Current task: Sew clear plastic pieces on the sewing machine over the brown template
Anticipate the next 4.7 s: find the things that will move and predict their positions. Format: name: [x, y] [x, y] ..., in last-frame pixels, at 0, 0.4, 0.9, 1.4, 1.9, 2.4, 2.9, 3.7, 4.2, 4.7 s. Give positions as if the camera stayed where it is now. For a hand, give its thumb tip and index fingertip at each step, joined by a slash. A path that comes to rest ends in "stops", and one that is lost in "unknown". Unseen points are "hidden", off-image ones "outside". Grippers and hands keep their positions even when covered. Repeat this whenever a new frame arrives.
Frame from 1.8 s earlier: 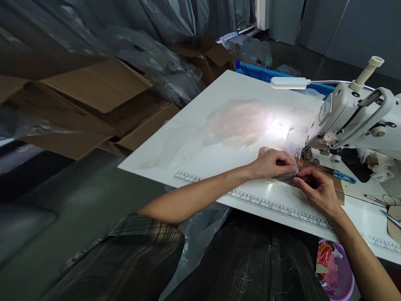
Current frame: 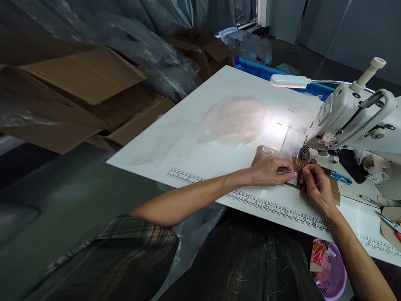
clear plastic piece: [289, 177] [289, 179] [287, 183] [289, 178] [289, 180] [288, 179] [288, 180] [285, 177] [287, 178] [287, 188]
left hand: [292, 175]/[292, 179] [292, 175]/[293, 178] [293, 178]/[287, 182] [296, 175]/[290, 178] [296, 174]/[290, 180] [295, 175]/[296, 175] [294, 186]/[288, 188] [293, 182]/[297, 162] [293, 182]/[295, 172] [294, 178]/[294, 182]
right hand: [302, 168]/[301, 173] [298, 171]/[295, 174] [299, 174]/[296, 175] [309, 164]/[306, 168] [295, 171]/[298, 175] [295, 167]/[299, 179] [301, 174]/[301, 178] [291, 172]/[288, 175] [307, 163]/[303, 176] [297, 174]/[292, 179]

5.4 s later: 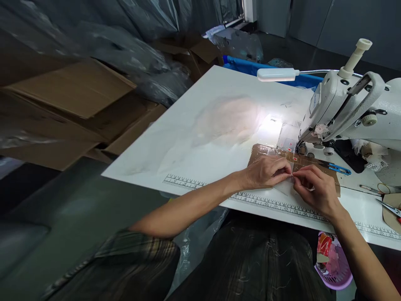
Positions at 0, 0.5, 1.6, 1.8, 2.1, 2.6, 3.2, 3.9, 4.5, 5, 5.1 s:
clear plastic piece: [285, 186] [285, 186] [286, 185] [285, 187] [285, 182] [279, 182] [280, 187] stops
blue thread snips: [338, 169] [338, 169] [338, 169] [338, 169] [338, 169] [338, 169] [338, 169] [325, 174] [296, 171] stops
left hand: [292, 174]/[288, 174] [293, 175]/[288, 175] [293, 180]/[294, 182] [293, 179]/[294, 181] [292, 170]/[291, 172] [292, 168]/[288, 168] [293, 168]/[285, 162] [291, 167]/[287, 158] [292, 164]/[285, 154] stops
right hand: [296, 177]/[292, 176] [301, 176]/[297, 180] [300, 171]/[300, 177] [319, 163]/[318, 170] [289, 185]/[290, 180] [281, 192]/[287, 201] [295, 172]/[294, 175] [318, 172]/[314, 174] [296, 174]/[294, 168] stops

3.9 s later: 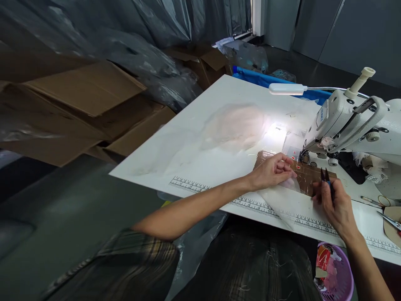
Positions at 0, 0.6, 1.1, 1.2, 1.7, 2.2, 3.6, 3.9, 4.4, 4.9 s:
clear plastic piece: [283, 197] [282, 195] [281, 195] [281, 196] [280, 196] [282, 196] [287, 195] [287, 194] [281, 171] [269, 137]
blue thread snips: [328, 184] [300, 179] [299, 179] [298, 178] [298, 178] [328, 171] [339, 179] stops
left hand: [296, 176]/[292, 166] [297, 173]/[289, 163] [296, 174]/[290, 163] [296, 174]/[290, 163] [297, 174]/[290, 163] [299, 175]/[290, 164] [297, 184]/[293, 164] [297, 182]/[293, 163] [289, 157]/[284, 139] [284, 106]/[276, 98]
right hand: [321, 181]/[317, 184] [300, 182]/[298, 176] [299, 181]/[297, 176] [298, 181]/[297, 176] [298, 180]/[295, 180] [306, 179]/[313, 169] [307, 169]/[304, 167] [307, 170]/[303, 168] [290, 162]/[285, 164] [275, 128]/[271, 125]

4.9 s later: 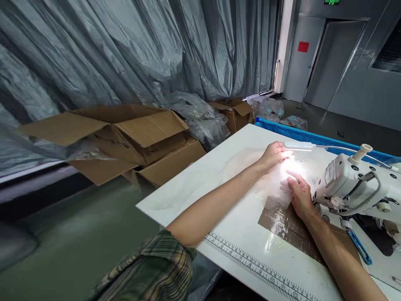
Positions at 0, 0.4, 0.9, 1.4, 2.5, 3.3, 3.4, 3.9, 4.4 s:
clear plastic piece: [281, 182] [279, 177] [279, 178] [280, 178] [297, 244] [300, 225] stops
left hand: [296, 155]/[289, 148] [291, 148]/[289, 145] [288, 161]/[288, 148] [288, 160]/[288, 149] [296, 300]/[304, 292] [290, 238]/[294, 231] [292, 255]/[295, 250] [290, 249]/[286, 254] [295, 252]/[296, 253]
right hand: [287, 176]/[283, 171] [286, 172]/[283, 167] [287, 174]/[284, 172] [287, 174]/[284, 170] [318, 251]/[305, 239] [323, 229]/[309, 219] [324, 227]/[310, 220] [315, 230]/[304, 221] [320, 234]/[306, 225]

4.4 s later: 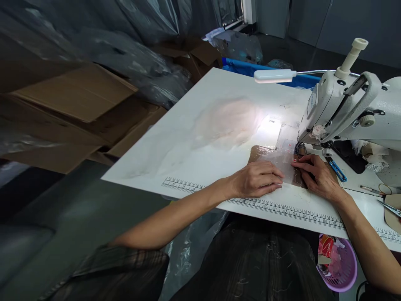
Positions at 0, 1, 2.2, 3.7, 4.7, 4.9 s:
left hand: [279, 185]/[281, 186] [279, 190]/[277, 190] [289, 159]/[291, 151] [291, 159]/[292, 152] [292, 160]/[291, 149] [292, 161]/[289, 159]
right hand: [303, 170]/[290, 165] [303, 182]/[289, 177] [300, 172]/[290, 163] stops

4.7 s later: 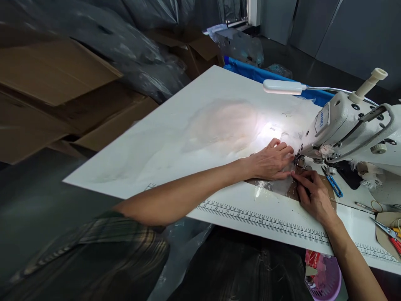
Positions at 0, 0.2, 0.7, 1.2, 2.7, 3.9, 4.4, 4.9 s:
left hand: [292, 172]/[291, 160] [292, 173]/[288, 170] [288, 174]/[288, 167] [291, 169]/[290, 161] [288, 176]/[286, 177] [280, 188]/[277, 188] [279, 189]/[281, 186] [279, 188]/[285, 181]
right hand: [301, 183]/[289, 176] [300, 183]/[290, 175] [298, 184]/[290, 172] [299, 182]/[291, 170] [306, 171]/[300, 167] [299, 179]/[289, 172] stops

